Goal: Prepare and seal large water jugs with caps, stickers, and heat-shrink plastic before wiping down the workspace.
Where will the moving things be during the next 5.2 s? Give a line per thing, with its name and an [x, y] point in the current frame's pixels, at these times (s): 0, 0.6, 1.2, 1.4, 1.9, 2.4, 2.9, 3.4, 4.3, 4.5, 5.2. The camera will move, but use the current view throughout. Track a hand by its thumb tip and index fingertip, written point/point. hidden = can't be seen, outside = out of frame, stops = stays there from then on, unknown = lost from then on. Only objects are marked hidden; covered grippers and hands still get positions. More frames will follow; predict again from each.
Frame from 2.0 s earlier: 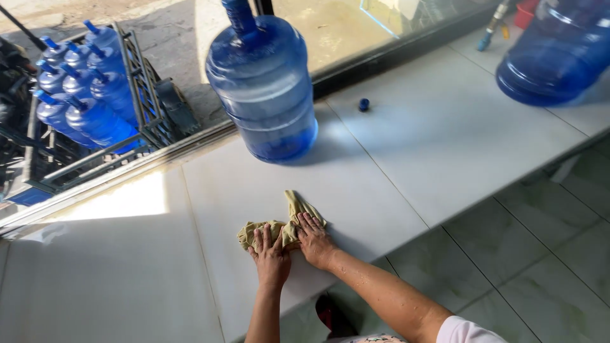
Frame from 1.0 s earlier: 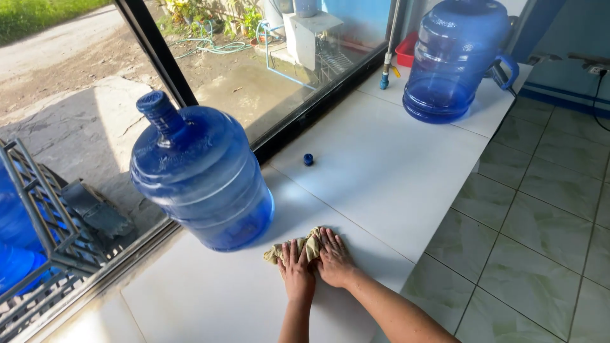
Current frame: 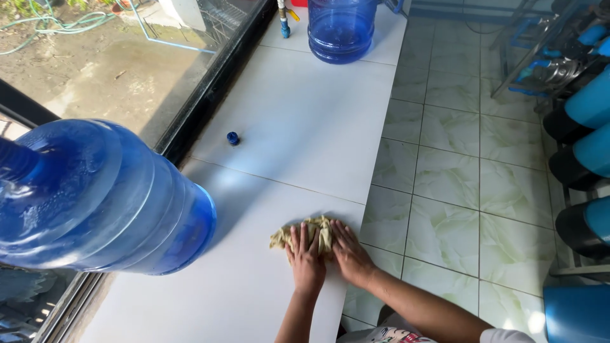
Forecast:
yellow cleaning cloth: [307, 233] [309, 163] [302, 129] [308, 135] [340, 183] [344, 132] [343, 112] [337, 164] [276, 125] [270, 125] [304, 172]
left hand: [320, 252]/[318, 228] [322, 178]/[318, 155] [312, 144]/[311, 125] [313, 151]/[316, 132] [343, 201]/[348, 180] [352, 146]/[353, 127] [351, 122]/[344, 107] [337, 184]/[338, 164] [280, 140]/[275, 123] [274, 140]/[270, 124] [309, 194]/[304, 177]
right hand: [336, 252]/[330, 229] [327, 178]/[331, 157] [319, 144]/[323, 125] [327, 150]/[328, 130] [356, 200]/[359, 179] [356, 148]/[362, 128] [353, 122]/[357, 101] [345, 182]/[348, 158] [283, 138]/[281, 116] [277, 138]/[277, 117] [315, 186]/[303, 164]

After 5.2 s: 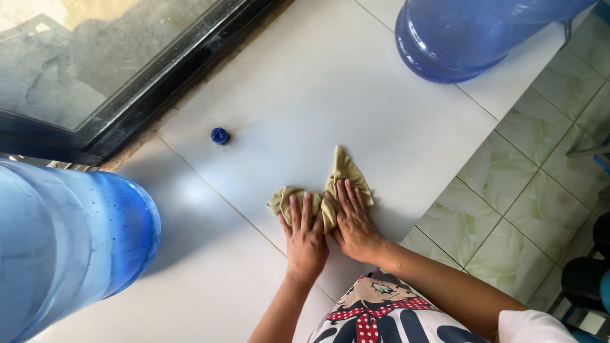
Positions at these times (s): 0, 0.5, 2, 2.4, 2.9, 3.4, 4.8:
yellow cleaning cloth: [324, 198] [290, 55] [310, 60] [306, 8] [309, 137] [316, 196] [311, 243]
left hand: [317, 231]/[321, 206] [288, 78]/[292, 53] [321, 83]/[326, 52] [305, 33]/[311, 11] [305, 163]/[312, 139] [315, 224]/[320, 200] [315, 280]/[317, 252]
right hand: [329, 226]/[328, 190] [296, 78]/[301, 43] [323, 86]/[335, 56] [312, 33]/[326, 3] [318, 166]/[322, 133] [332, 221]/[325, 188] [335, 274]/[320, 240]

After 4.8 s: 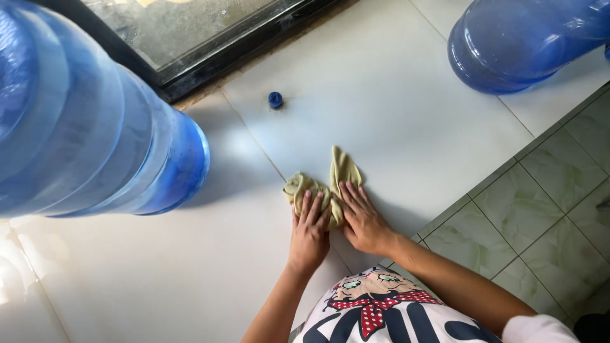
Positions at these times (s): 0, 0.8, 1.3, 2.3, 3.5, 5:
yellow cleaning cloth: [326, 192] [279, 115] [338, 181] [322, 37] [283, 33] [267, 25]
left hand: [322, 225]/[329, 201] [281, 138]/[282, 118] [348, 211]/[354, 190] [343, 61]/[339, 36] [283, 44]/[277, 36] [271, 36]/[259, 18]
right hand: [341, 224]/[334, 191] [290, 138]/[289, 110] [359, 216]/[359, 189] [348, 60]/[343, 32] [292, 40]/[281, 28] [281, 20]/[272, 18]

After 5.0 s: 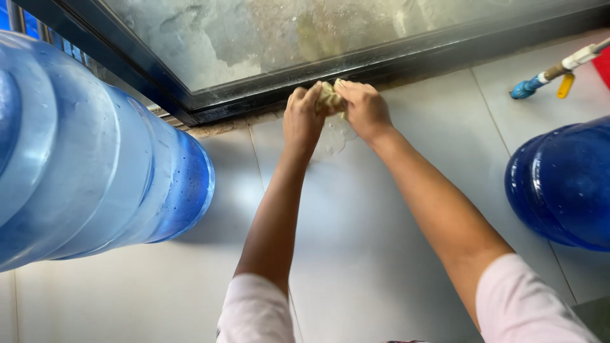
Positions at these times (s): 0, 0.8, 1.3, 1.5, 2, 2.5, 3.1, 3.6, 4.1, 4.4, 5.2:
yellow cleaning cloth: [328, 97] [371, 197] [347, 84] [363, 131] [352, 155] [404, 140] [398, 295] [417, 124] [409, 130] [367, 280] [300, 168]
left hand: [327, 110]/[321, 88] [357, 226]/[359, 207] [342, 107]/[346, 87] [349, 157]/[357, 137] [346, 189]/[349, 166] [404, 163]/[412, 150] [378, 330]/[398, 307] [395, 145]/[412, 128] [391, 153]/[400, 148] [343, 310]/[356, 295] [312, 204]/[306, 183]
right hand: [345, 97]/[336, 92] [368, 223]/[368, 196] [362, 101]/[355, 84] [377, 153]/[369, 135] [358, 168]/[344, 149] [419, 158]/[412, 130] [410, 307]/[434, 288] [418, 133]/[445, 119] [415, 147]/[419, 138] [371, 303]/[382, 278] [312, 168]/[301, 142]

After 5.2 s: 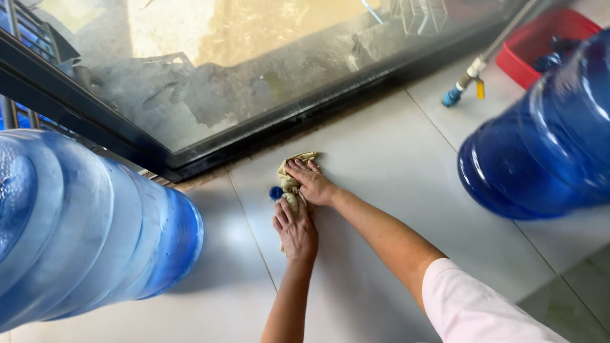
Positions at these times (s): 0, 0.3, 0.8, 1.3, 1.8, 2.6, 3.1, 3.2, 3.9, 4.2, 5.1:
yellow cleaning cloth: [291, 187] [294, 199] [376, 204] [328, 340] outside [412, 322] [363, 176] [357, 147] [387, 176] [451, 268] [383, 159]
left hand: [307, 215]/[298, 197] [312, 220]/[307, 198] [367, 237]/[376, 224] outside outside outside/[405, 322] [374, 197]/[361, 170] [365, 167]/[354, 142] [402, 204]/[394, 180] [474, 302]/[464, 269] [389, 174]/[388, 152]
right hand: [301, 185]/[286, 165] [287, 193]/[259, 184] [394, 201]/[385, 174] outside/[330, 303] outside/[344, 327] [419, 335]/[431, 290] [369, 185]/[371, 155] [361, 156]/[364, 128] [405, 195]/[404, 165] [482, 289]/[474, 253] [391, 170]/[400, 145]

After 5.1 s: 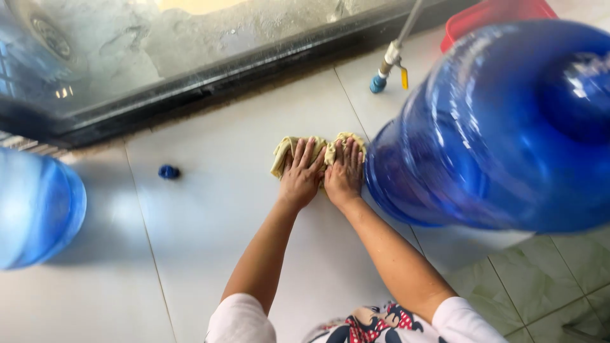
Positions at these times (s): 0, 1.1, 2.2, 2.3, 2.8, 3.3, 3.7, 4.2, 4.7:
yellow cleaning cloth: [321, 154] [230, 167] [290, 267] [278, 232] [255, 158] [242, 246] outside outside [146, 184]
left hand: [324, 172]/[326, 148] [239, 193]/[231, 176] [300, 294]/[296, 270] [285, 256]/[280, 232] [258, 181]/[254, 159] [250, 279]/[240, 252] outside outside [153, 207]/[142, 182]
right hand: [329, 166]/[342, 140] [242, 180]/[234, 150] [304, 280]/[296, 250] [289, 244]/[283, 212] [266, 172]/[267, 142] [259, 262]/[252, 231] outside outside [161, 205]/[151, 175]

